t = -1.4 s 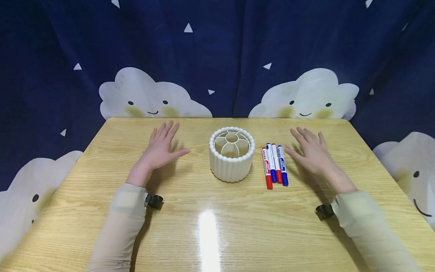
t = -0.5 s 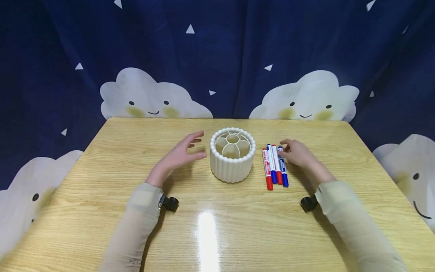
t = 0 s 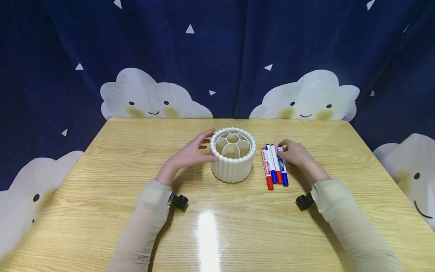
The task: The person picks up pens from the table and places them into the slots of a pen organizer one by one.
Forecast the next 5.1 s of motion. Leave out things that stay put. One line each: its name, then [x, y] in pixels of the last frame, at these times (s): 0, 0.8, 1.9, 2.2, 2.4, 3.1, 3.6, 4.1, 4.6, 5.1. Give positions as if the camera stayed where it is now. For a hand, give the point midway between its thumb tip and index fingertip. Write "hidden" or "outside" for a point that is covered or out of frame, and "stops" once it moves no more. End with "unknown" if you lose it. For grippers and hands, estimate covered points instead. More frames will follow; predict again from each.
blue-capped white marker: [283, 166] [286, 157] [265, 125] [260, 116] [257, 111] [240, 112] [237, 125] [236, 130] [237, 128] [240, 129]
right hand: [280, 148] [281, 136] [266, 104] [262, 95] [259, 90] [244, 94] [241, 109] [238, 122] [238, 126] [252, 124]

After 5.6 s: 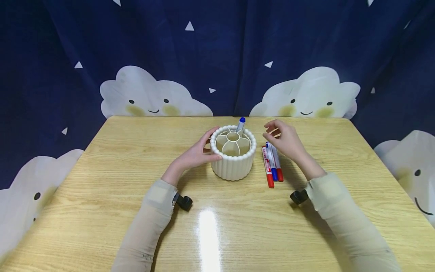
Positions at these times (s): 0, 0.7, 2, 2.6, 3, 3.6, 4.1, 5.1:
red-capped white marker: [277, 162] [277, 162] [279, 154] [274, 139] [270, 127] [260, 113] [251, 116] [245, 129]
right hand: [266, 131] [275, 143] [277, 135] [275, 121] [273, 108] [265, 92] [256, 98] [246, 124]

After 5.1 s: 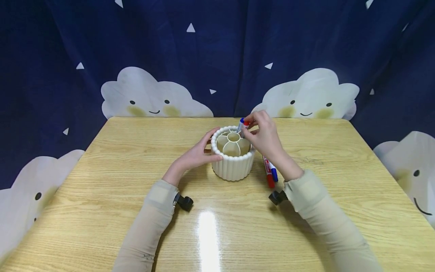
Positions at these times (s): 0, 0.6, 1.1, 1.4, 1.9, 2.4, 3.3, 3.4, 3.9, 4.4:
blue-capped white marker: [272, 165] [272, 165] [272, 165] [272, 165] [272, 162] [273, 162] [277, 153] [277, 152] [273, 144] [271, 131]
right hand: [246, 125] [249, 124] [267, 126] [268, 133] [269, 143] [268, 144] [275, 133] [275, 132] [274, 123] [277, 110]

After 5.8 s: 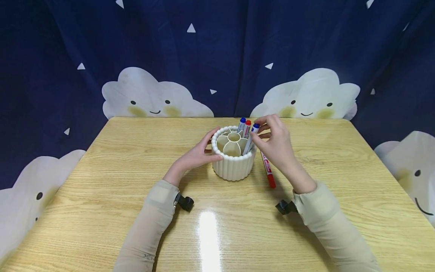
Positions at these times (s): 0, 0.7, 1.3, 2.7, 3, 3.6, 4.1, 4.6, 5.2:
red-capped white marker: [267, 167] [267, 167] [267, 167] [268, 167] [270, 166] [273, 162] [274, 154] [272, 138] [260, 113]
right hand: [256, 128] [255, 134] [266, 133] [263, 144] [266, 144] [269, 140] [272, 132] [273, 117] [267, 96]

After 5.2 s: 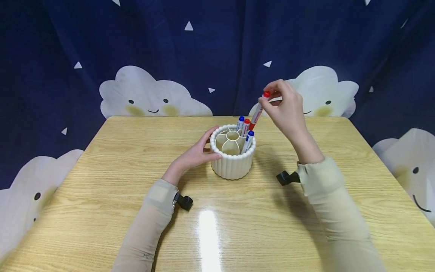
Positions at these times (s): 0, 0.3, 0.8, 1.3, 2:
red-capped white marker: [258, 112] [252, 102] [238, 103] [230, 115] [226, 128]
right hand: [265, 95] [261, 86] [247, 84] [233, 98] [227, 122]

